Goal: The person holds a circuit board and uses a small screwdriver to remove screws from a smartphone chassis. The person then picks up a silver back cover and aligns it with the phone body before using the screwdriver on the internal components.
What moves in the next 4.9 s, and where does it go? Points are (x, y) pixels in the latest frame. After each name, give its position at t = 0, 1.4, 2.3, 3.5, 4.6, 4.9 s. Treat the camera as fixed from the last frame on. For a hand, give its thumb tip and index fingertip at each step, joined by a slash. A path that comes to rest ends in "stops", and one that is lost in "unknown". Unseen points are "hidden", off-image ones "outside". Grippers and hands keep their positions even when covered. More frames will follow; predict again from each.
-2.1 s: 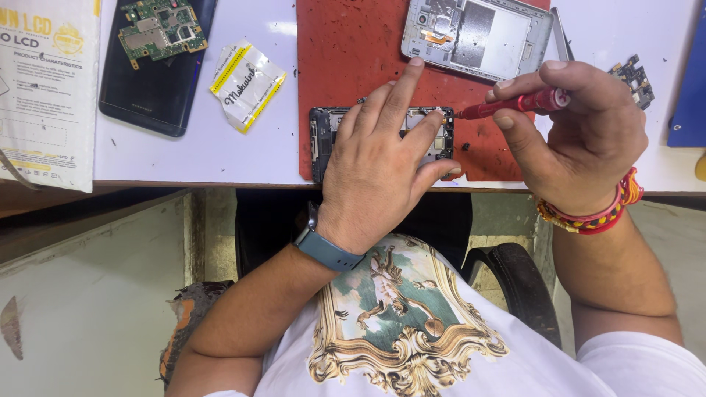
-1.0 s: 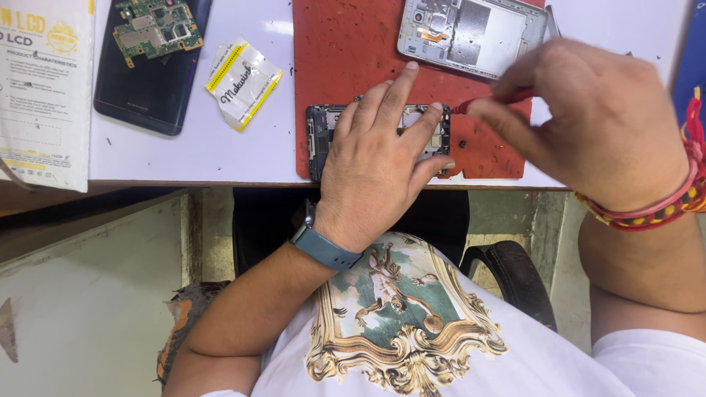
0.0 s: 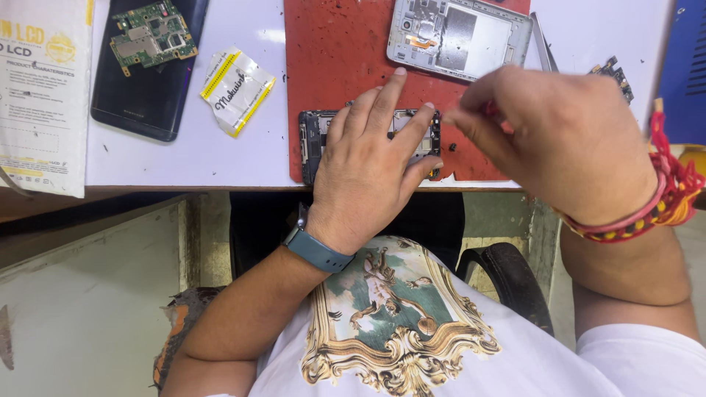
small red screwdriver: (492, 111) hidden (477, 137) hidden (484, 139) (484, 136)
left hand: (437, 165)/(427, 108) (416, 175)/(418, 114) (351, 142)/(344, 106) stops
right hand: (460, 123)/(476, 99) (472, 153)/(476, 131) (445, 142)/(452, 132) (444, 149)/(440, 130) (458, 140)/(456, 126) (455, 139)/(458, 128)

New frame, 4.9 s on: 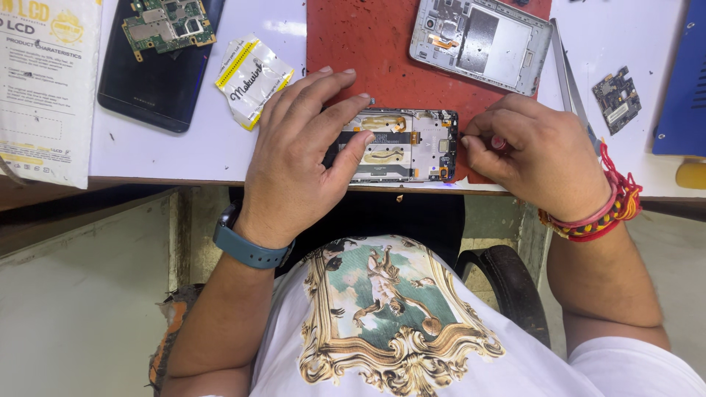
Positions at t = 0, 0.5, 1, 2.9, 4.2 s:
right hand: (468, 144)/(472, 133) (465, 148)/(465, 133) (463, 148)/(466, 131) (468, 159)/(463, 141) (494, 137)/(499, 111)

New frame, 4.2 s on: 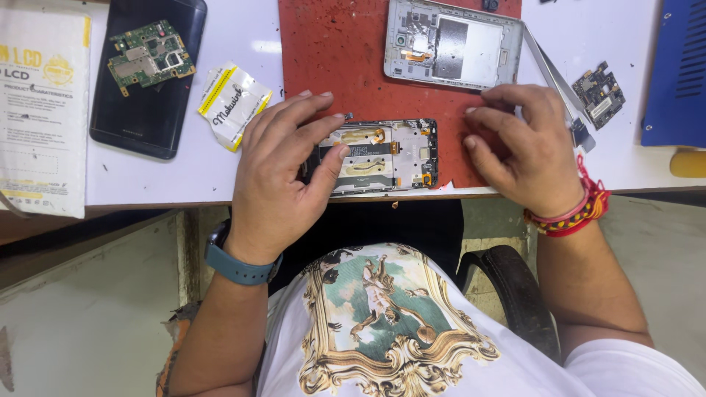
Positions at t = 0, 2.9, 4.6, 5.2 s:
silver phone back cover: (453, 45) (479, 27) hidden hidden
left hand: (343, 149)/(338, 120) (323, 140)/(324, 126) (303, 132)/(305, 110) (304, 134)/(306, 111)
right hand: (474, 137)/(476, 112) (485, 61)/outside unknown

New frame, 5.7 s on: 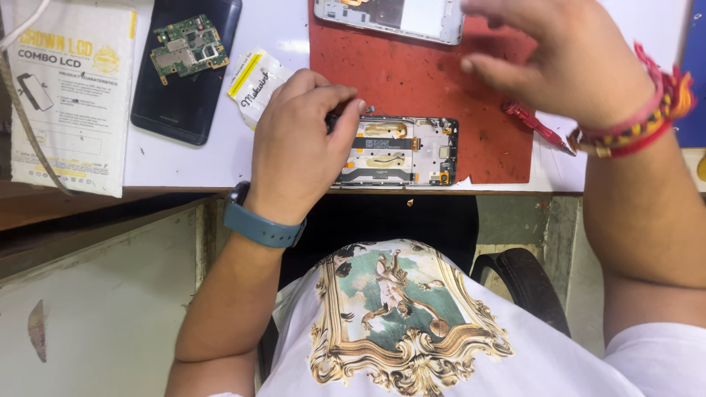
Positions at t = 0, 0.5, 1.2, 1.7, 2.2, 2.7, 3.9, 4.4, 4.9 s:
small red screwdriver: (537, 126) (537, 126) (537, 122) outside (697, 102) (494, 62) (487, 23) (444, 117) (492, 105)
left hand: (360, 102)/(351, 92) (359, 106)/(343, 103) (364, 106)/(352, 105) (378, 153)/(377, 142) (358, 183)/(344, 139) (356, 213)/(348, 134) (357, 205)/(353, 139) (362, 202)/(357, 139) (363, 203)/(358, 140)
right hand: (470, 67)/(479, 20) (537, 89)/(548, 59) (526, 135)/(527, 108) (681, 129)/outside (640, 98)/(650, 84) (469, 69)/(484, 68) (486, 33)/(490, 27) (443, 129)/(448, 112) (479, 95)/(482, 87)

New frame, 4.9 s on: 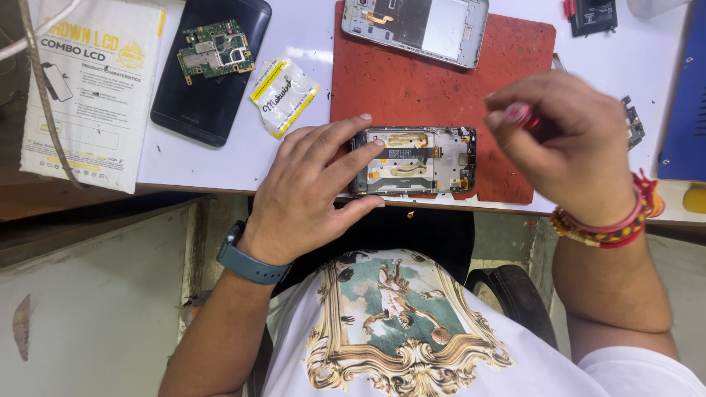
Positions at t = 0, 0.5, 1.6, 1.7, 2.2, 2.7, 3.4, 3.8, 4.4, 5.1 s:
small red screwdriver: (527, 118) (466, 68) (454, 261) (487, 247) (620, 176) (582, 172) (563, 180) (561, 183) (538, 186) (505, 189)
silver phone back cover: (415, 24) (416, 27) (369, 177) (350, 167) (205, 129) (124, 131) (405, 161) (398, 109) (412, 158) (407, 162)
open smartphone chassis: (411, 161) (416, 165) (426, 163) stops
left hand: (377, 208)/(380, 146) (380, 200)/(377, 144) (409, 248)/(359, 114) (377, 227)/(336, 109) (169, 165)/(240, 100) (79, 209)/(143, 89) (417, 206)/(417, 123) (403, 153)/(395, 81) (429, 205)/(419, 124) (431, 217)/(439, 143)
right hand: (498, 113)/(501, 106) (454, 75)/(461, 64) (426, 242)/(435, 226) (447, 221)/(462, 203) (594, 155)/(597, 157) (549, 151)/(561, 147) (534, 164)/(542, 160) (533, 169)/(539, 165) (519, 173)/(524, 162) (479, 189)/(486, 169)

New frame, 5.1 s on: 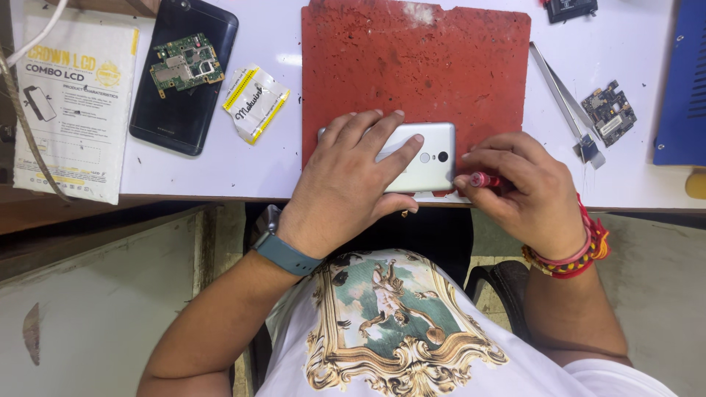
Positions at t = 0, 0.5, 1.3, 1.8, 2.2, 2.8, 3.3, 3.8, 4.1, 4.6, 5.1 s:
small red screwdriver: (488, 180) (469, 169) (455, 167) (527, 100) (539, 77) (422, 117) (420, 148) (412, 153) (424, 166) (407, 173) (375, 174)
silver phone back cover: (386, 158) (391, 159) (397, 160) (463, 79) (455, 67) stops
open smartphone chassis: (398, 158) (398, 158) (398, 158) (400, 170) (419, 167) (419, 168) (415, 167) (401, 165) (406, 161) (398, 158) (382, 162)
white and yellow Mokwink packet: (255, 104) (255, 104) (252, 99) (242, 91) stops
left hand: (415, 212)/(418, 138) (371, 189)/(362, 126) (355, 217)/(331, 107) (364, 208)/(339, 115) (389, 212)/(374, 163) (390, 207)/(373, 186) (389, 200)/(365, 162) (389, 199)/(363, 147) stops
right hand: (462, 182)/(468, 161) (443, 183)/(443, 124) (434, 205)/(430, 122) (482, 131)/(505, 67) (526, 86)/(528, 84) (416, 117)/(420, 101) (415, 147)/(425, 130) (405, 169)/(408, 150) (415, 177)/(423, 154) (391, 188)/(399, 160) (397, 195)/(389, 174)

